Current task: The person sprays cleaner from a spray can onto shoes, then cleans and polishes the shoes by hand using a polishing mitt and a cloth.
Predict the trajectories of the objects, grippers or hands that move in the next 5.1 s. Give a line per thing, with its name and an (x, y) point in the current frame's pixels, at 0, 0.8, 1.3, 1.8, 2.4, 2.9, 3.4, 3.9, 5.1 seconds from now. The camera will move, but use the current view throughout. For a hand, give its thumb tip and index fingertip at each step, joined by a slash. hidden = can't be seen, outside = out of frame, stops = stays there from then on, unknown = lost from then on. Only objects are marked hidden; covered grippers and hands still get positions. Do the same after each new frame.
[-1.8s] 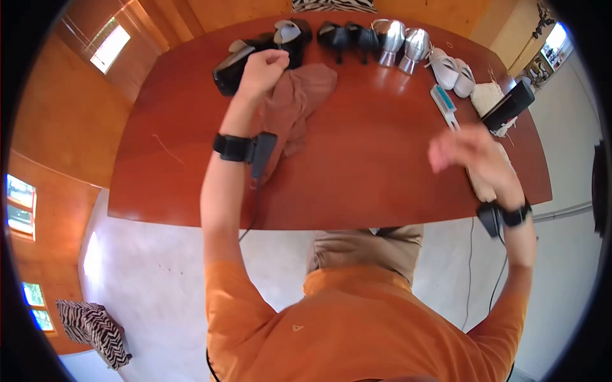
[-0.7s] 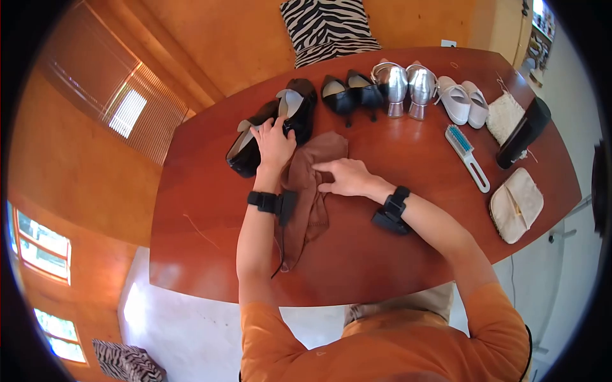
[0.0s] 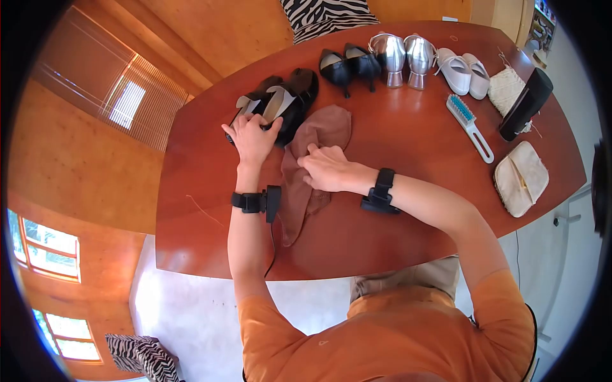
black leather loafer: (290, 103) (291, 112) (320, 136) (324, 136) (329, 142) (333, 140) (322, 176) stops
black leather loafer: (251, 107) (266, 108) (289, 125) (289, 129) (297, 127) (298, 125) (294, 185) stops
brown cloth: (311, 167) (391, 144) (396, 139) stops
black spray can: (525, 106) (525, 106) (525, 106) (525, 106) (525, 106) (525, 106) (525, 106) (533, 94) (369, 142)
black spray can cap: (539, 81) (539, 81) (539, 81) (539, 81) (539, 81) (539, 81) (539, 81) (540, 61) (338, 96)
left hand: (279, 122)/(264, 125) (259, 119)/(252, 114) (290, 140)/(287, 140) (295, 146)/(289, 142) (290, 151)/(285, 146) (291, 149)/(286, 144) (293, 152)/(285, 151) (300, 119)/(292, 98) (347, 116)/(319, 61)
right hand: (307, 177)/(309, 167) (416, 140)/(412, 127) (464, 87)/(463, 82) (413, 124)/(416, 105) (413, 115)/(407, 100) (429, 125)/(433, 101) (523, 97)/(550, 104) (527, 94)/(538, 88) (368, 159)/(364, 129)

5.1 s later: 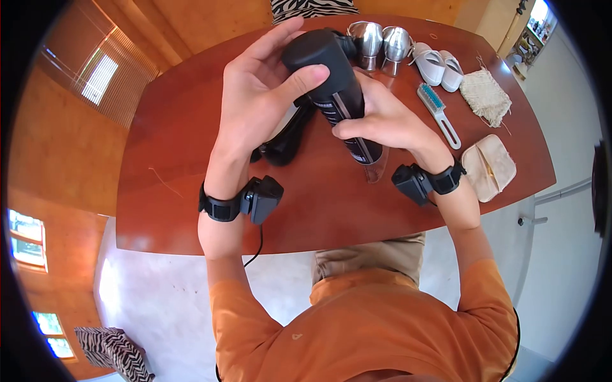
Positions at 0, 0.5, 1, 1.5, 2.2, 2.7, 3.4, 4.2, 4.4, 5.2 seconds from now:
black spray can: (342, 105) (341, 119) (341, 108) (343, 114) (350, 113) (353, 112) (356, 110) (342, 106) (342, 105) (292, 74)
black spray can cap: (316, 59) (318, 69) (314, 64) (315, 64) (326, 52) (209, 35) (204, 90) (182, 105) stops
left hand: (325, 73)/(304, 23) (348, 90)/(327, 11) (346, 84)/(330, 23) (341, 69)/(317, 28) (356, 51)/(322, 23) (220, 3)/(199, 8) (211, 70)/(204, 57) (195, 92)/(189, 76) (194, 91)/(188, 76) (189, 92)/(182, 76)
right hand: (338, 125)/(336, 97) (336, 146)/(324, 112) (325, 137)/(325, 105) (325, 130)/(330, 106) (319, 117)/(328, 89) (325, 120)/(335, 83) (330, 86)/(330, 43) (310, 88)/(311, 64) (309, 86)/(310, 63) (253, 68)/(247, 50)

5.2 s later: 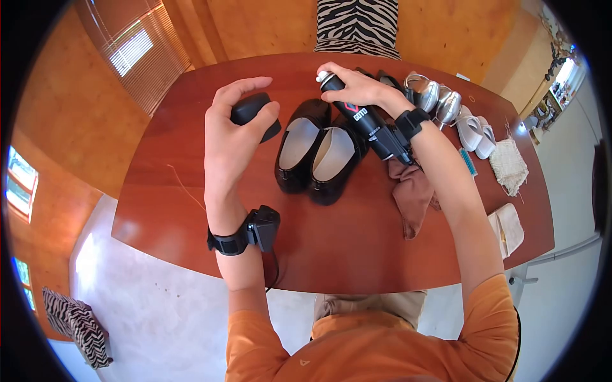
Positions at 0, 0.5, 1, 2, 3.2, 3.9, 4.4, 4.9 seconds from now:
black spray can: (361, 117) (363, 137) (329, 223) (390, 235) (463, 213) (549, 184) (520, 168) (518, 164)
black spray can cap: (256, 117) (239, 117) (223, 123) (252, 122) (502, 185) (550, 150) (531, 146) (532, 144)
left hand: (275, 107)/(267, 85) (254, 102)/(244, 80) (242, 103)/(229, 79) (270, 99)/(256, 76) (493, 187)/(481, 130) (372, 83)/(321, 43) (346, 105)/(325, 73) (312, 124)/(313, 121)
right hand: (324, 98)/(319, 77) (334, 111)/(324, 81) (303, 203)/(291, 167) (366, 201)/(373, 156) (448, 212)/(497, 145) (533, 151)/(555, 139) (510, 147)/(531, 142) (497, 220)/(503, 229)

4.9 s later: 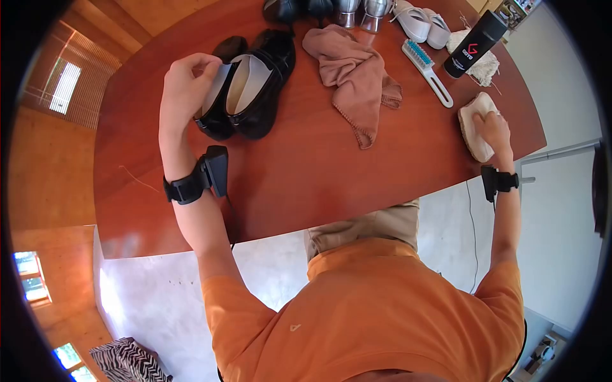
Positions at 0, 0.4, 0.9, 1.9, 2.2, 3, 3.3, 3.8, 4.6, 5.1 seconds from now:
black leather loafer: (259, 84) (259, 84) (259, 84) (259, 84) (265, 82) (280, 54) (257, 119) (257, 119) (286, 103) (277, 108)
beige polishing mitt: (478, 126) (485, 87) (347, 31) (315, 59) (352, 58) (288, 114) (311, 72) (329, 59) (357, 42) (339, 39)
left hand: (212, 64)/(215, 61) (210, 78)/(211, 78) (217, 67)/(221, 69) (226, 71)/(227, 72) (238, 86)/(235, 93) (238, 78)/(251, 76) (225, 105)/(237, 98) (226, 103)/(239, 86) (226, 127)/(247, 93) (220, 121)/(236, 93)
right hand: (475, 113)/(485, 123) (495, 82)/(486, 88) (359, 19)/(340, 18) (314, 59)/(304, 43) (349, 54)/(338, 41) (297, 153)/(264, 134) (319, 109)/(292, 82) (346, 95)/(311, 70) (357, 37)/(330, 22) (345, 75)/(328, 38)

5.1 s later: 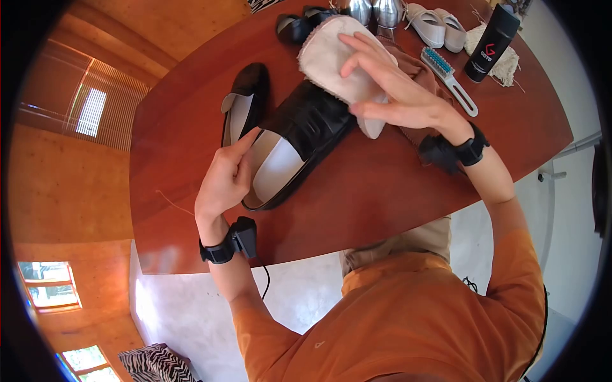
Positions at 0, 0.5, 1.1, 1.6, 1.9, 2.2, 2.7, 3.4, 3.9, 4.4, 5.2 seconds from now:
black leather loafer: (298, 141) (281, 147) (293, 104) (285, 144) (268, 137) (283, 137) (293, 135) (321, 141) (322, 140) (312, 148) (337, 141)
beige polishing mitt: (348, 71) (345, 89) (315, 169) (335, 86) (316, 148) (334, 96) (337, 83) (340, 61) (353, 60) (347, 100) (375, 118)
left hand: (246, 158)/(257, 130) (246, 141)/(254, 122) (253, 134)/(266, 120) (252, 139)/(264, 124) (251, 134)/(266, 125) (249, 138)/(260, 125) (257, 155)/(265, 127) (308, 174)/(306, 143) (314, 162)/(300, 115) (283, 134)/(283, 113) (310, 148)/(306, 103)
right hand: (361, 103)/(339, 67) (361, 128)/(322, 94) (338, 202)/(300, 180) (355, 122)/(329, 84) (345, 184)/(306, 158) (361, 127)/(335, 88) (331, 97)/(309, 68) (340, 76)/(307, 76) (361, 71)/(327, 55) (347, 108)/(318, 93) (376, 121)/(353, 110)

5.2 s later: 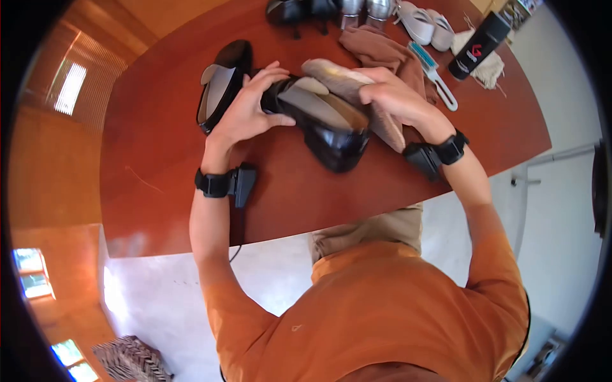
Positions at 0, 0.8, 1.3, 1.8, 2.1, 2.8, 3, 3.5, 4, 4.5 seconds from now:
black leather loafer: (318, 119) (304, 57) (333, 61) (316, 99) (306, 99) (307, 99) (307, 98) (310, 96) (310, 89) (310, 84)
beige polishing mitt: (359, 97) (363, 93) (395, 111) (385, 118) (355, 59) (333, 61) (320, 46) (320, 55) (288, 20) outside
left hand: (290, 123)/(291, 78) (295, 78)/(297, 51) (307, 76)/(295, 62) (287, 111)/(294, 67) (256, 103)/(253, 83) (278, 66)/(288, 81) (279, 64)/(283, 76) (276, 63)/(280, 73) (283, 65)/(278, 60) (284, 65)/(279, 47)
right hand: (360, 101)/(337, 89) (352, 130)/(332, 102) (399, 142)/(365, 125) (395, 118)/(373, 99) (359, 51)/(338, 39) (325, 58)/(309, 53) (320, 46)/(296, 40) (321, 60)/(301, 54) (298, 29)/(268, 25) (310, 7)/(269, 1)

